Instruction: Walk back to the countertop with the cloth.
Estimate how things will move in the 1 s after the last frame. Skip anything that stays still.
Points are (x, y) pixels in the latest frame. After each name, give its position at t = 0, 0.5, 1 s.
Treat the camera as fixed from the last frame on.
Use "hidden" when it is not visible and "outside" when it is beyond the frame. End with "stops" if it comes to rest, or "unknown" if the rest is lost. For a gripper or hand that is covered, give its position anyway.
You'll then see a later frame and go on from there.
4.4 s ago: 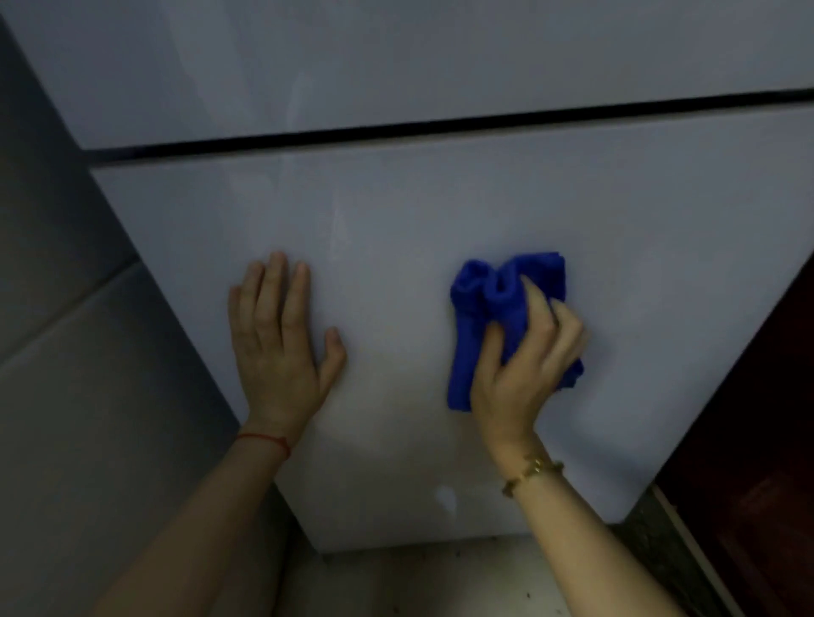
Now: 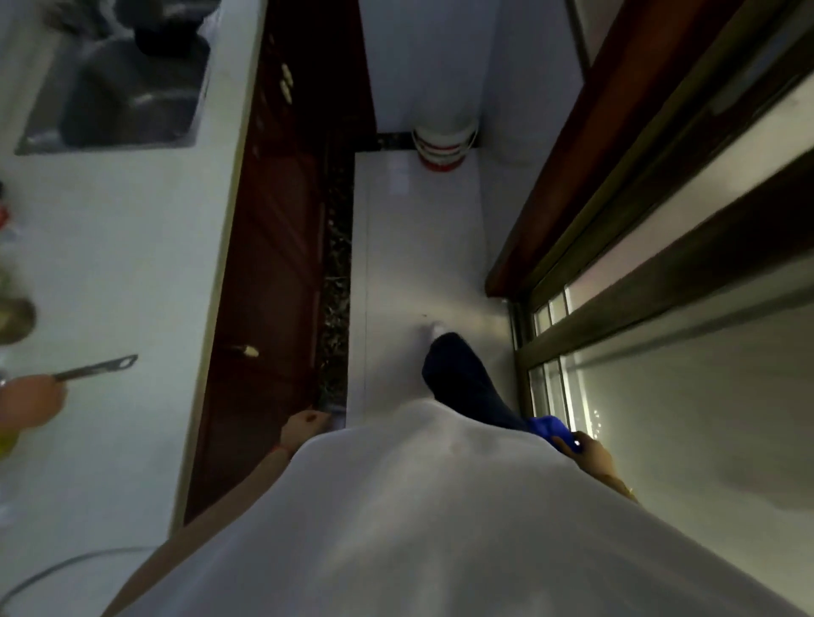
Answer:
blue cloth: hidden (500, 201) (385, 96)

